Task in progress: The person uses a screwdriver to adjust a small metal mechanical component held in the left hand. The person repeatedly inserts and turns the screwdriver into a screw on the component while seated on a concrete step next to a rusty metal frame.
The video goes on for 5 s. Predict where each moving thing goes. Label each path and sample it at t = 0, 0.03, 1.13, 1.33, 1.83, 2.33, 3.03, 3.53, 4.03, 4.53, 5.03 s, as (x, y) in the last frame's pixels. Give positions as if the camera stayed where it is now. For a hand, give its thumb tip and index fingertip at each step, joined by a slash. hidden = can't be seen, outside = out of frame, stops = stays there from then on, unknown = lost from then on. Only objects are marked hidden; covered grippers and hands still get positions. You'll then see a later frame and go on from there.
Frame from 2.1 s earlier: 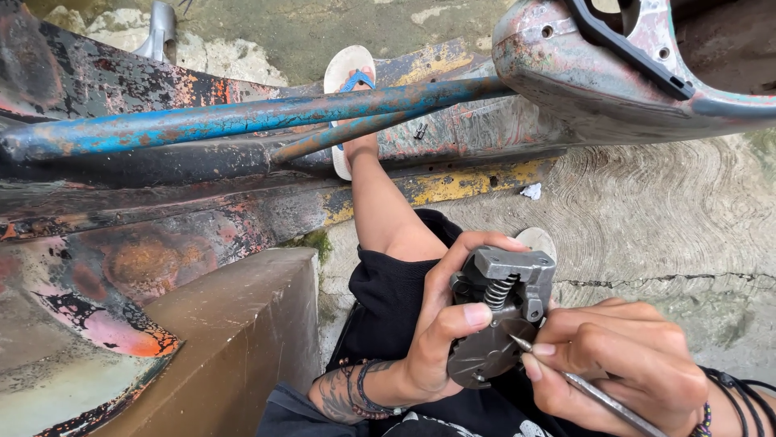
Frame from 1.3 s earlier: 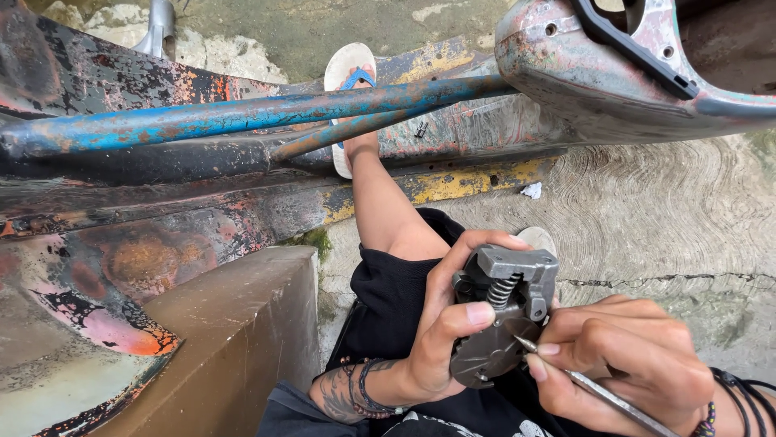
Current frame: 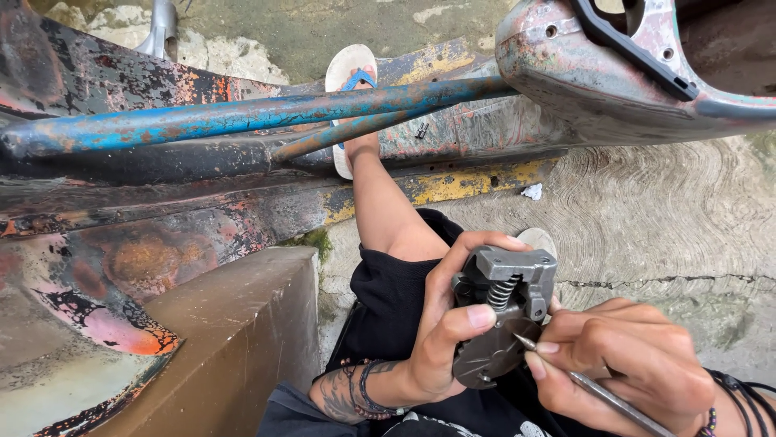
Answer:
thin metal screwdriver: (597, 390) (597, 389) (593, 391) (602, 394) (611, 394) (609, 388) (609, 392) (617, 394) (602, 390) stops
left hand: (493, 311)/(520, 251) (494, 312)/(521, 251) (493, 314)/(522, 250) (486, 307)/(520, 248) (477, 307)/(520, 249) (481, 309)/(517, 246) (485, 309)/(519, 247) (483, 315)/(516, 252) (477, 313)/(511, 249) (484, 312)/(517, 250) (491, 314)/(518, 250)

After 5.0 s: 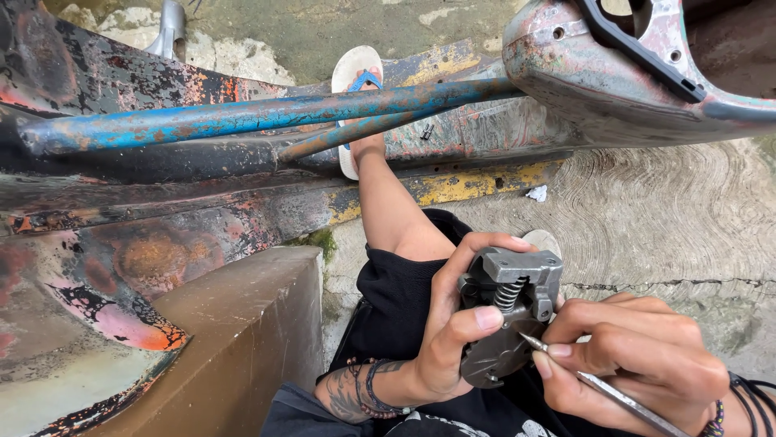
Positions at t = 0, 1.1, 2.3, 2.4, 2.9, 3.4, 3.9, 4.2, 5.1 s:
gray metal gear mechanism with spring: (507, 316) (476, 306) (499, 313) (502, 318) (505, 319) (501, 314) (488, 308) (496, 306) (491, 318)
thin metal screwdriver: (605, 388) (716, 88) (696, 292) (690, 321) (690, 301) (694, 307) (736, 308) (754, 341) (675, 350)
small black cleaning brush: (627, 42) (619, 25) (631, 282) (612, 314) (625, 287) (627, 291) (644, 285) (673, 311) (615, 310)
left hand: (498, 313)/(524, 250) (454, 295)/(485, 236) (504, 309)/(497, 236) (511, 317)/(505, 243) (507, 314)/(507, 243) (506, 312)/(503, 244) (474, 291)/(502, 236) (482, 287)/(510, 237) (481, 302)/(499, 245)
right hand: (532, 351)/(590, 374) (644, 12)/(635, 46) (590, 283)/(612, 279) (588, 320)/(604, 307) (588, 295)/(604, 286) (597, 298)/(618, 296) (630, 292)/(646, 287) (649, 318)/(654, 307) (585, 312)/(628, 312)

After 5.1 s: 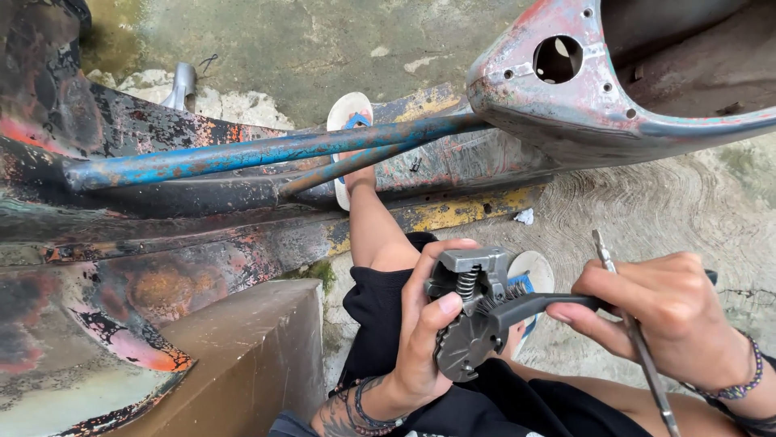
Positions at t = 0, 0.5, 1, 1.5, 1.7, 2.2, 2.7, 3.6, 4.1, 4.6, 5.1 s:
gray metal gear mechanism with spring: (468, 312) (463, 312) (463, 312) (469, 311) (468, 312) (472, 311) (475, 310) (475, 308) (442, 311) (453, 285) (452, 275)
thin metal screwdriver: (634, 334) (620, 343) (667, 321) (603, 84) (591, 75) (694, 124) (638, 130) (658, 82) outside (494, 266) hidden
small black cleaning brush: (576, 300) (563, 316) (593, 282) (562, 61) (557, 58) (559, 63) (562, 64) (563, 66) (552, 67) stops
left hand: (456, 295)/(473, 250) (450, 302)/(471, 253) (444, 293)/(472, 250) (454, 287)/(489, 252) (454, 288)/(488, 252) (457, 287)/(492, 249) (457, 286)/(490, 250) (455, 285)/(490, 249) (414, 285)/(455, 249) (417, 285)/(455, 236) (416, 282)/(454, 230)
right hand: (555, 307)/(593, 305) (539, 325)/(582, 318) (568, 299)/(602, 295) (554, 67)/(582, 63) (535, 62)/(566, 54) (649, 64)/(632, 56) (567, 111)/(565, 95) (577, 69)/(576, 84) outside (483, 270)/(480, 256) (502, 266)/(496, 254)

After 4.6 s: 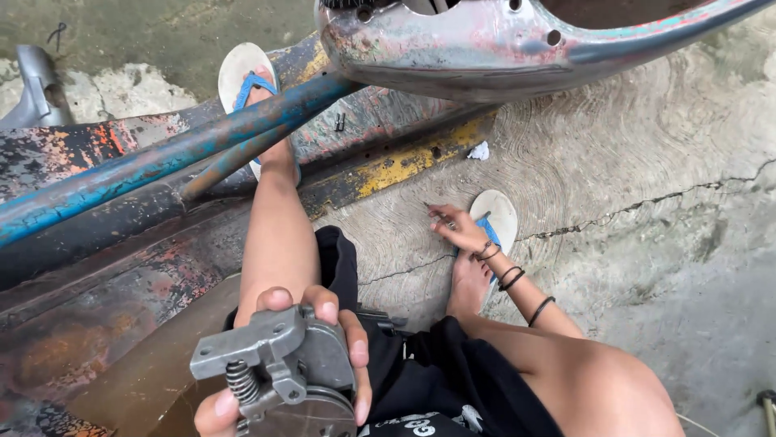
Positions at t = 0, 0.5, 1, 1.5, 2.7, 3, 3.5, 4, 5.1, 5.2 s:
gray metal gear mechanism with spring: (285, 376) (289, 355) (274, 374) (270, 373) (273, 393) (277, 385) (277, 387) (288, 394) (305, 415) (303, 416)
thin metal screwdriver: (441, 217) hidden hidden hidden (446, 208) (457, 201) (514, 197) (440, 312) (438, 338) (444, 333)
left hand: (228, 396)/(283, 299) (237, 381)/(289, 285) (286, 312)/(323, 325) (215, 389)/(275, 298) (223, 386)/(278, 299) (227, 370)/(283, 285) (225, 373)/(278, 290) (238, 384)/(311, 275) (256, 406)/(320, 299) (255, 408)/(319, 301)
right hand: (430, 225)/(427, 209) (456, 210)/(446, 198) (451, 216)/(439, 219) (443, 244)/(431, 238) (451, 208)/(441, 207) (435, 202)/(471, 212) (448, 240)/(490, 235) (442, 339)/(422, 319) (453, 349)/(414, 341) (448, 350)/(426, 344)

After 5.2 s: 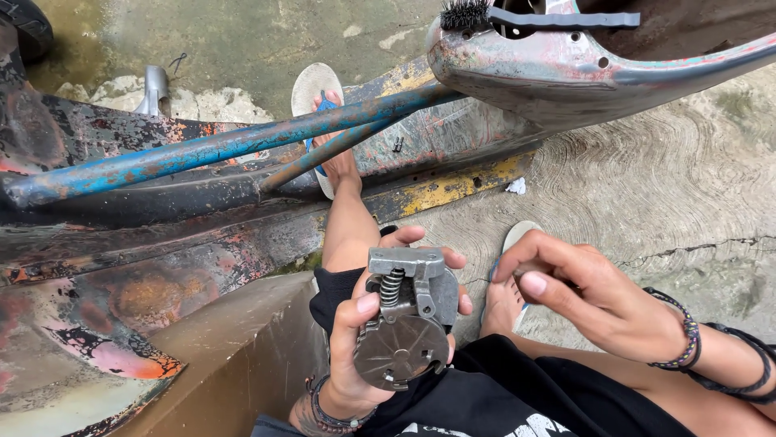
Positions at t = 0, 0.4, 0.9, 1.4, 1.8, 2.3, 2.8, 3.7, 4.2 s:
gray metal gear mechanism with spring: (405, 317) (457, 344) (471, 360) (474, 342) (468, 312) (463, 290) (461, 295) (460, 304) (463, 307)
thin metal screwdriver: (521, 271) (529, 269) (539, 266) (528, 241) (750, 218) (614, 354) (578, 349) (594, 346) (594, 346)
left hand: (377, 294)/(420, 236) (439, 326)/(503, 299) (469, 335)/(524, 323) (469, 309)/(527, 298) (450, 276)/(492, 257) (434, 291)/(470, 223) (435, 300)/(486, 223) (424, 320)/(476, 230) (427, 300)/(502, 247)
right hand: (528, 277)/(500, 287) (578, 278)/(548, 286) (695, 176)/(669, 177) (560, 233)/(563, 208) (730, 204)/(727, 200) (525, 338)/(522, 331) (501, 328)/(526, 318) (506, 324)/(534, 330) (504, 328)/(534, 331)

